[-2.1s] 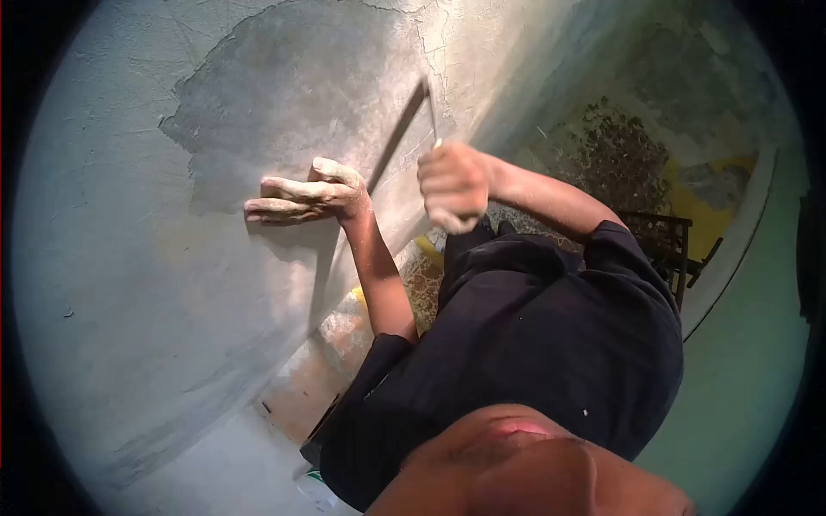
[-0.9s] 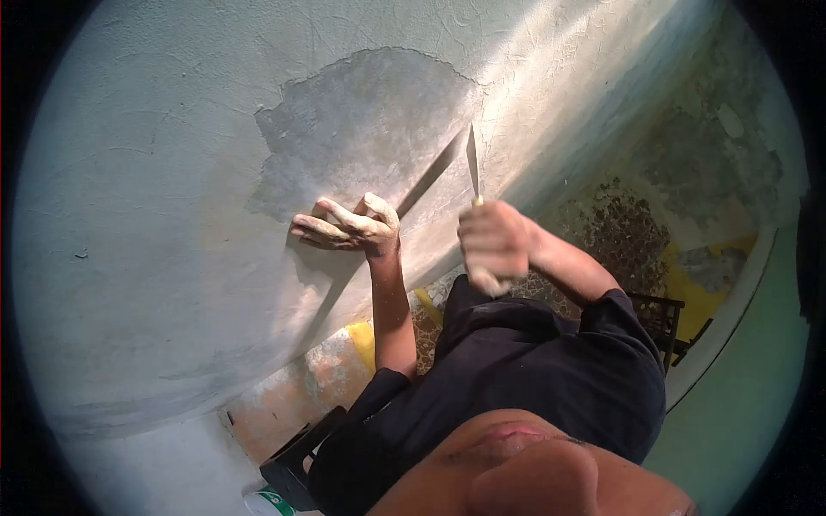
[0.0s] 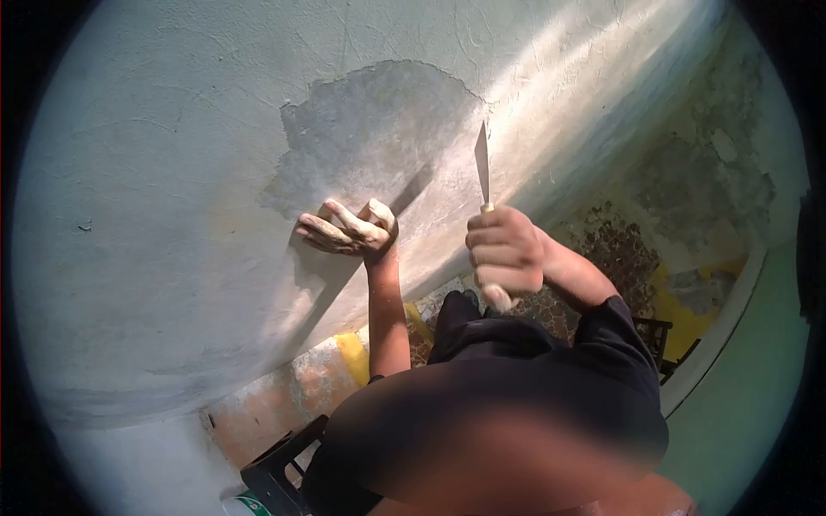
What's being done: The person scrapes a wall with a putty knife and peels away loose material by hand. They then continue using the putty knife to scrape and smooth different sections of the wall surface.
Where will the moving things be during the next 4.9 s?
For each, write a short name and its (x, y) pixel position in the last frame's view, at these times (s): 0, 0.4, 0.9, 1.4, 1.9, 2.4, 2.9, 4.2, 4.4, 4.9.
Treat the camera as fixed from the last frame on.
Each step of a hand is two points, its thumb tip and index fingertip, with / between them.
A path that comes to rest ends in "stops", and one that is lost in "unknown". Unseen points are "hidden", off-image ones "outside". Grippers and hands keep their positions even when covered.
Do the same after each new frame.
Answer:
metal putty knife with yellow handle: (487, 200) (494, 178) (490, 177) (484, 182) (496, 162) (499, 171) (494, 189) (493, 177) (493, 182) (496, 188)
right hand: (486, 278)/(502, 269) (484, 238)/(503, 242) (486, 259)/(503, 256) (471, 238)/(492, 230) (473, 203)/(483, 210) (484, 221)/(509, 223) (484, 260)/(499, 258) (484, 230)/(497, 224) (485, 229)/(493, 226) (486, 256)/(508, 253)

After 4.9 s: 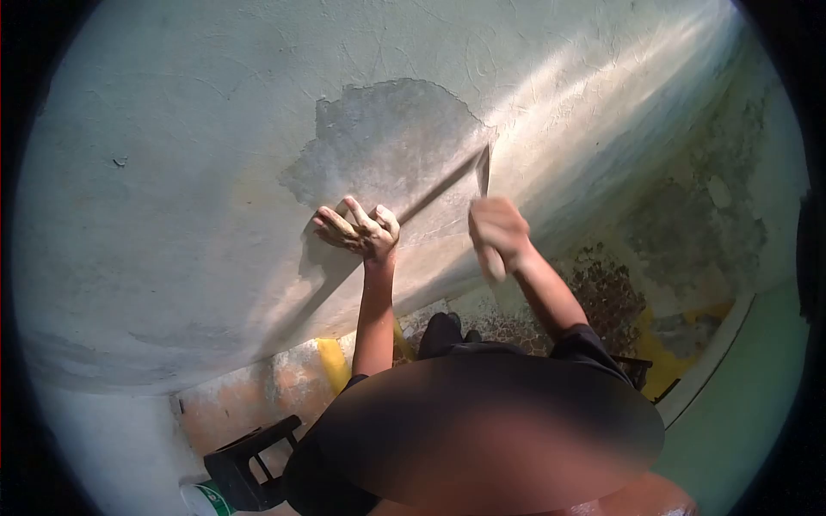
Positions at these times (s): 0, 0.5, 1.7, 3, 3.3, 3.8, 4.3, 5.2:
metal putty knife with yellow handle: (484, 195) (489, 192) (475, 212) (485, 214) (478, 208) (499, 191) (482, 188) (507, 175)
right hand: (469, 252)/(489, 252) (475, 243)/(489, 236) (461, 257)/(474, 252) (492, 258)/(491, 258) (474, 254)/(483, 248) (481, 228)/(494, 226) (466, 245)/(481, 237) (488, 215)/(499, 213)

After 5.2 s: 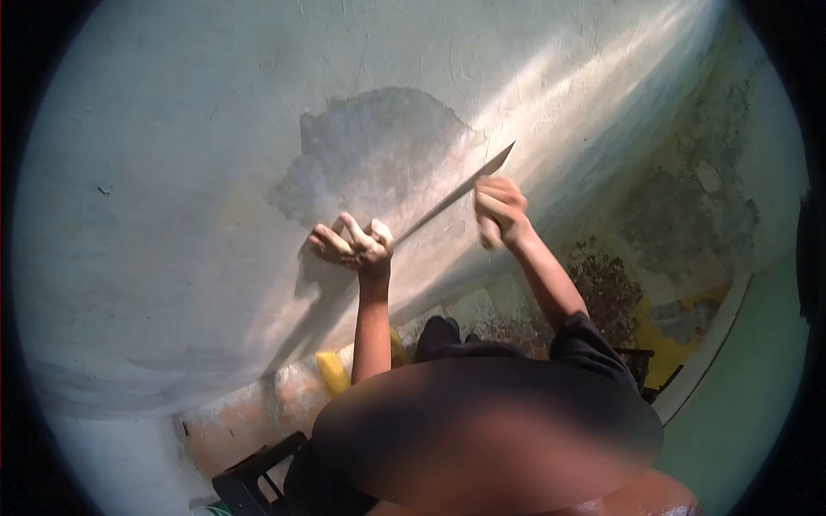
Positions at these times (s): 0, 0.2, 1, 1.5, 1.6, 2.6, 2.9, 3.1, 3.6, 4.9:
metal putty knife with yellow handle: (498, 179) (490, 186) (482, 191) (481, 189) (471, 188) (463, 169) (476, 155) (463, 183) (462, 220) (424, 251)
right hand: (482, 221)/(493, 218) (476, 227)/(489, 223) (478, 250)/(487, 238) (478, 249)/(496, 241) (472, 245)/(490, 239) (451, 281)/(462, 262) (453, 252)/(464, 237) (442, 272)/(453, 245) (454, 277)/(467, 273) (442, 248)/(442, 266)

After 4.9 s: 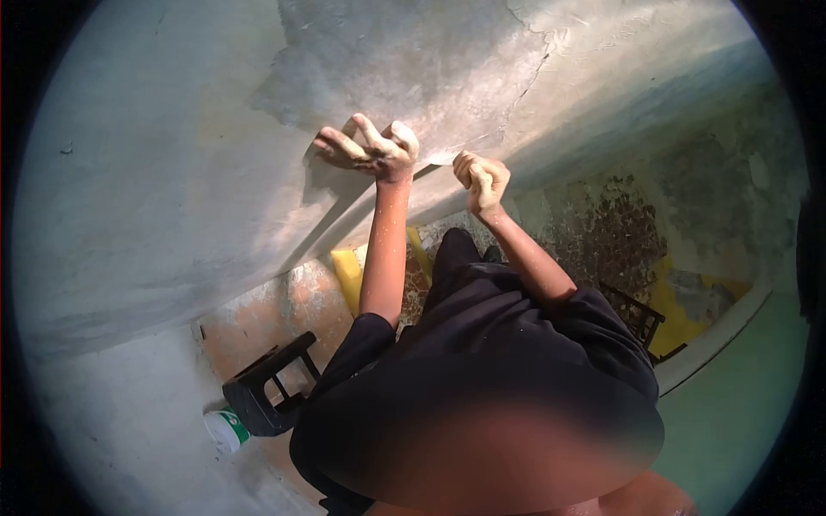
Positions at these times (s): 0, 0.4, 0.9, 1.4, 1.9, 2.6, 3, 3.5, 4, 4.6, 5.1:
metal putty knife with yellow handle: (452, 163) (486, 194) (477, 216) (455, 231) (463, 235) (406, 190) (398, 164) (395, 182) (361, 121) (401, 132) (389, 128)
left hand: (390, 118)/(353, 107) (429, 162)/(396, 143) (434, 226)/(455, 230) (426, 218)/(433, 216) (437, 217)/(441, 219) (362, 173)/(368, 169) (373, 128)/(375, 140) (312, 142)/(342, 145) (290, 160)/(353, 161) (320, 171)/(364, 177) (329, 187)/(358, 193)
right hand: (474, 163)/(471, 182) (501, 165)/(499, 176) (506, 198)/(493, 202) (476, 241)/(468, 233) (458, 254)/(467, 260) (456, 224)/(450, 192) (467, 247)/(434, 227) (414, 191)/(415, 234) (370, 131)/(385, 196) (417, 142)/(409, 215) (410, 141)/(395, 205)

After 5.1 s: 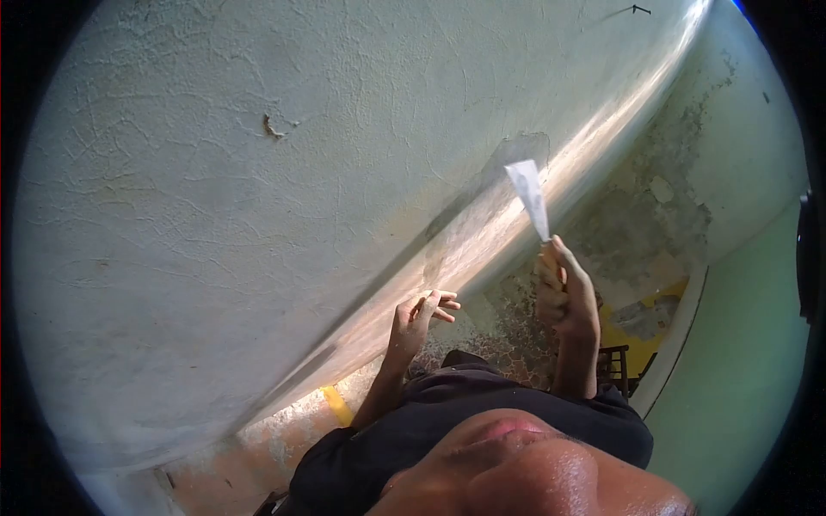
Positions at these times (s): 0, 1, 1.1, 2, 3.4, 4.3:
metal putty knife with yellow handle: (543, 233) (600, 183) (580, 221) (571, 229) (603, 198) (456, 404)
left hand: (434, 293)/(451, 297) (475, 321)/(486, 322) (479, 326)/(488, 328) (478, 337)/(482, 337) (454, 324)/(462, 323) (475, 406)/(447, 403)
right hand: (558, 239)/(555, 273) (615, 191)/(603, 231) (591, 227)/(585, 264) (578, 229)/(575, 261) (610, 207)/(595, 227) (480, 422)/(470, 408)

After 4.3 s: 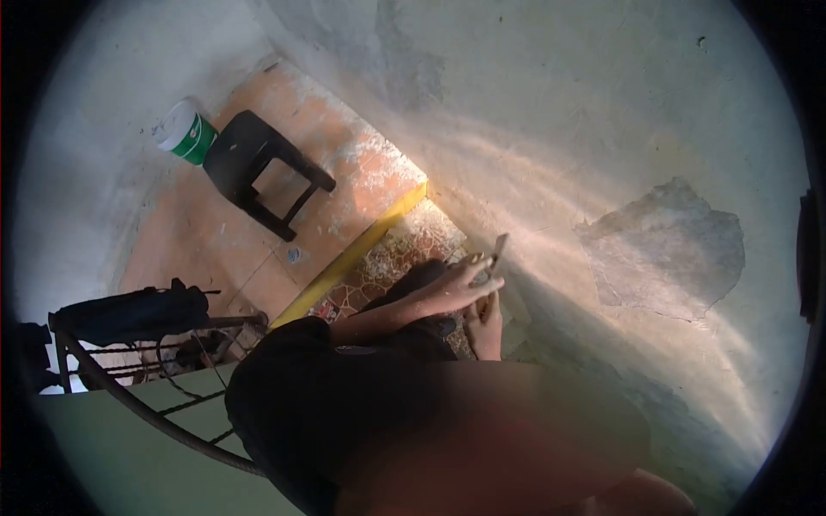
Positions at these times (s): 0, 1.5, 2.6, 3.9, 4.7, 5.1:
metal putty knife with yellow handle: (492, 268) (529, 282) (540, 331) (601, 313) (504, 331) (525, 341)
left hand: (499, 283)/(489, 261) (504, 250)/(516, 253) (491, 260)/(498, 267) (596, 148)/(590, 114) (580, 214)/(569, 180) (536, 332)/(528, 330)
right hand: (472, 298)/(484, 287) (527, 289)/(522, 299) (531, 324)/(528, 335) (584, 308)/(612, 315) (508, 333)/(508, 335) (520, 345)/(527, 339)

